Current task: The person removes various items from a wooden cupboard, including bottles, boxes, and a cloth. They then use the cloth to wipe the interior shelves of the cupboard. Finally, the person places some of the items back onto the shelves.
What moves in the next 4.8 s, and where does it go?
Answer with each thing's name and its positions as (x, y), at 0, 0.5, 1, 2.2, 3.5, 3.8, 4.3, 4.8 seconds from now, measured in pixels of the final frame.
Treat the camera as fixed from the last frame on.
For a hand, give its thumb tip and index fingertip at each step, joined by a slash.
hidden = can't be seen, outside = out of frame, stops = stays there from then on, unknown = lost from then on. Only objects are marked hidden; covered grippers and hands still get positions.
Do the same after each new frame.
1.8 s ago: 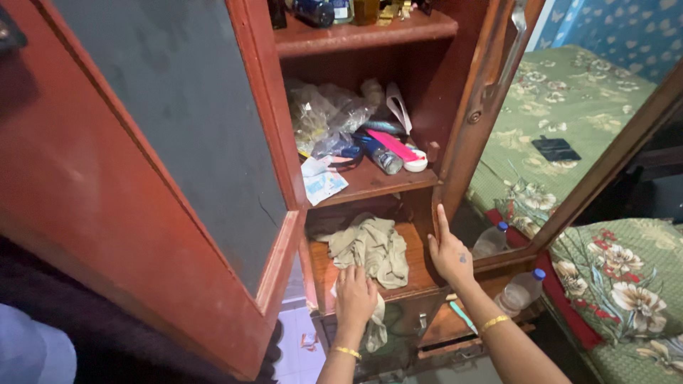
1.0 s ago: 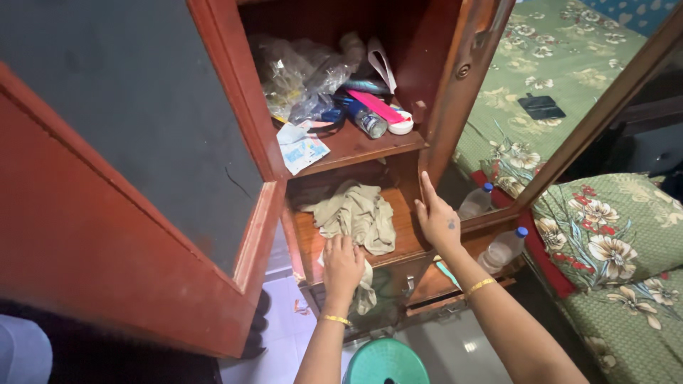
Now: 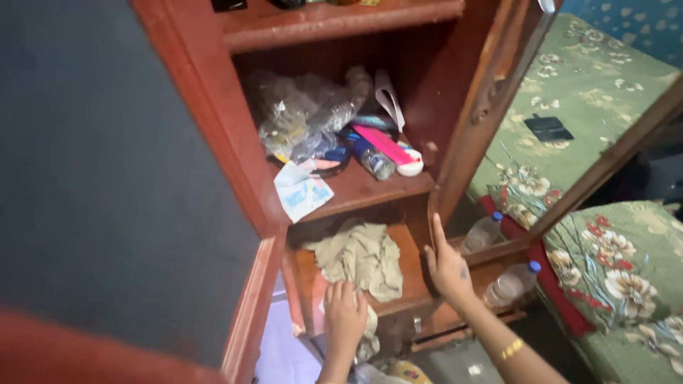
red plastic jar with lid: hidden outside outside outside (412, 220) (404, 221) (455, 60) (455, 60)
beige cloth: (360, 261) (360, 261) (360, 261) (360, 261) (339, 264) (337, 253) hidden hidden
left hand: (359, 293)/(353, 290) (351, 230)/(346, 223) (351, 171)/(345, 159) outside (343, 283)/(336, 287) (346, 287)/(337, 278) outside unknown
right hand: (426, 249)/(440, 215) (420, 194)/(427, 163) unknown

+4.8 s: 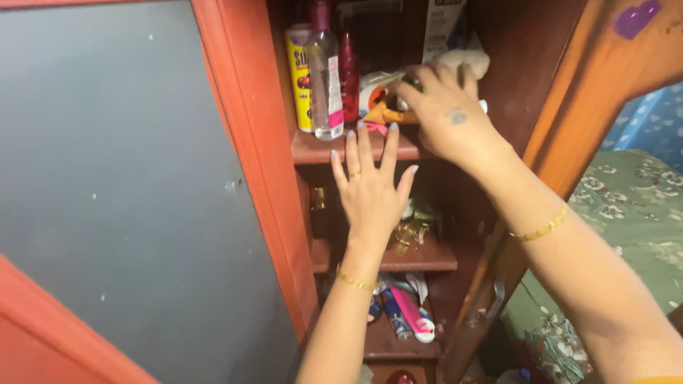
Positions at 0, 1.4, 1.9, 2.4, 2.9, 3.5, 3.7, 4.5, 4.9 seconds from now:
bundle of orange pouch, blue card and powder puff: (432, 94) (427, 89) (429, 88) (440, 71) (459, 126) (455, 324) (443, 353) outside (402, 368)
beige cloth: (354, 372) (354, 372) (354, 372) (354, 372) (354, 372) (354, 372) (354, 372) outside outside
left hand: (413, 167)/(392, 125) (394, 171)/(382, 133) (391, 172)/(381, 136) (392, 174)/(385, 138) (394, 177)/(384, 139) (383, 285)/(372, 259) (384, 345)/(382, 329) outside outside
right hand: (416, 126)/(393, 85) (402, 115)/(392, 93) (416, 110)/(394, 96) (448, 98)/(412, 83) (466, 182)/(449, 158) outside/(484, 381) outside outside outside

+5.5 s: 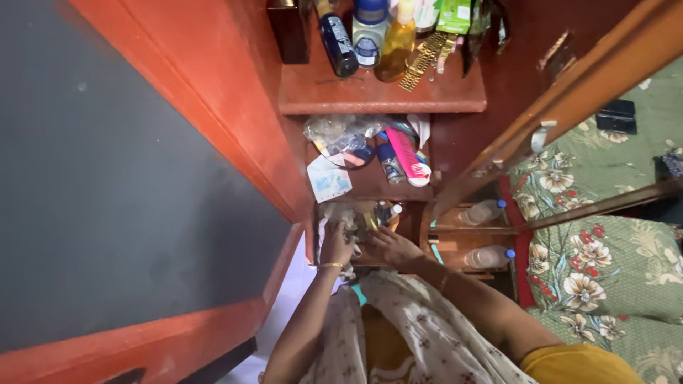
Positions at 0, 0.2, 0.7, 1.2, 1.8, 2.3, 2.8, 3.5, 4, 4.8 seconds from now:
bunch of black and white cosmetic tubes: hidden hidden hidden hidden outside outside hidden outside outside (504, 186)
beige cloth: (337, 227) (334, 225) (323, 358) stops
left hand: (352, 239)/(345, 222) (359, 231)/(353, 220) (389, 173)/(391, 163) outside outside outside outside outside outside outside
right hand: (380, 256)/(361, 245) (382, 259)/(368, 243) (390, 200)/(390, 194) outside outside outside outside outside outside (516, 189)/(477, 142)

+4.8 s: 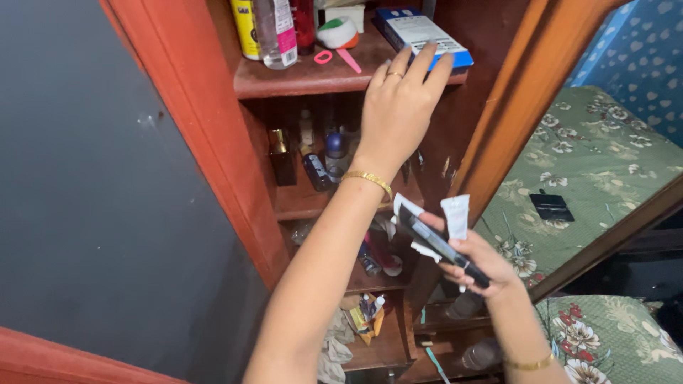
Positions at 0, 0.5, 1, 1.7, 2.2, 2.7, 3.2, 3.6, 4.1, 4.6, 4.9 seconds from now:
bunch of black and white cosmetic tubes: (441, 239) (420, 265) (392, 305) (408, 310) (401, 301) (397, 303) (394, 297) stops
blue and white charger cable box: (424, 37) (427, 56) (330, 286) (351, 323) (353, 333) (351, 329) (361, 315) (370, 311) (365, 301) (345, 220) (367, 165)
left hand: (427, 82)/(448, 45) (414, 96)/(419, 63) (311, 329)/(304, 313) (314, 359)/(305, 351) (319, 368)/(309, 359) (318, 369)/(311, 359) (325, 345)/(323, 337) (326, 337)/(328, 327) (325, 314)/(317, 288) (339, 216)/(341, 171) (315, 102)/(368, 90)
right hand: (455, 243)/(423, 217) (428, 269)/(401, 247) (400, 311)/(389, 299) (411, 343)/(410, 318) (383, 334)/(394, 321) (382, 329)/(395, 312) (398, 351)/(398, 323) (414, 327)/(406, 325) (402, 302)/(393, 299) (396, 198)/(397, 195) (391, 37)/(390, 15)

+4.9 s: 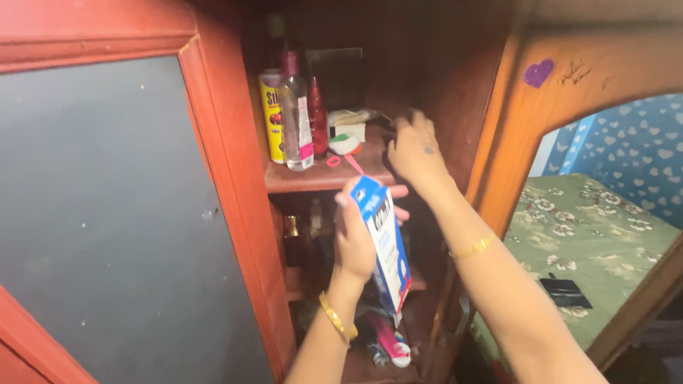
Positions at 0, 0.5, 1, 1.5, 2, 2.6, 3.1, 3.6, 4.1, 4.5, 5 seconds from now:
blue and white charger cable box: (383, 245) (379, 260) (369, 309) (395, 360) (401, 368) (399, 367) (381, 371) (404, 360) (386, 373) (384, 369) (400, 380)
white paper card: (385, 119) (391, 111) (408, 232) (425, 381) outside outside outside outside outside hidden hidden
left hand: (337, 194)/(380, 183) (334, 238)/(385, 216) (344, 299)/(374, 272) (371, 360)/(403, 329) (404, 353)/(415, 330) (377, 343)/(385, 322) (318, 335)/(353, 324) (368, 372)/(347, 357) (420, 383)/(403, 353) (409, 379)/(397, 361) outside/(388, 368)
right hand: (396, 140)/(394, 124) (392, 136)/(393, 120) (430, 246)/(448, 223) (427, 366)/(414, 359) (417, 383)/(418, 367) (408, 383)/(410, 366) (431, 367)/(424, 357) outside/(449, 366) outside/(433, 379) outside outside

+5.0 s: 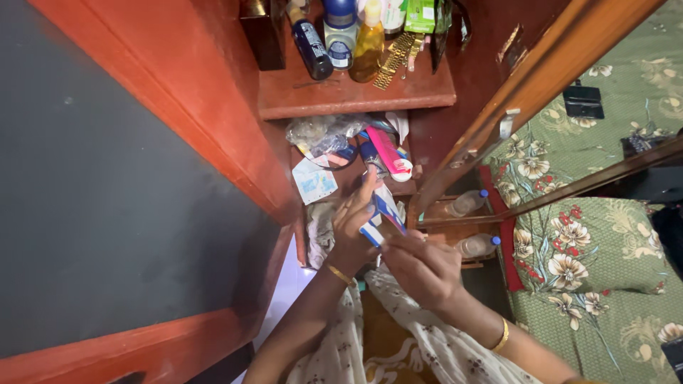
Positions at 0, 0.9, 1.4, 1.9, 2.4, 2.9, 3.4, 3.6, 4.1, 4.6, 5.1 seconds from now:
blue and white charger cable box: (381, 217) (380, 222) (380, 219) (379, 215) (379, 213) (373, 210) (367, 216) (375, 223) (381, 218) (403, 239) (397, 214)
white paper card: hidden (442, 203) (421, 225) (401, 227) hidden hidden hidden hidden hidden hidden hidden
left hand: (397, 223)/(370, 205) (393, 214)/(370, 205) (406, 222)/(369, 200) (394, 212)/(369, 200) (388, 208)/(367, 199) (381, 208)/(362, 200) (388, 228)/(376, 205) (384, 236)/(389, 213) (377, 264)/(375, 236) (378, 262)/(376, 245) (376, 263)/(377, 245)
right hand: (386, 249)/(396, 245) (460, 196)/(467, 182) (444, 231)/(475, 233) (413, 251)/(429, 251) (394, 235)/(403, 225) (386, 240)/(396, 235) (385, 232)/(397, 228) (384, 240)/(392, 223) (414, 249)/(408, 245) (427, 270)/(422, 272) (408, 223)/(403, 223)

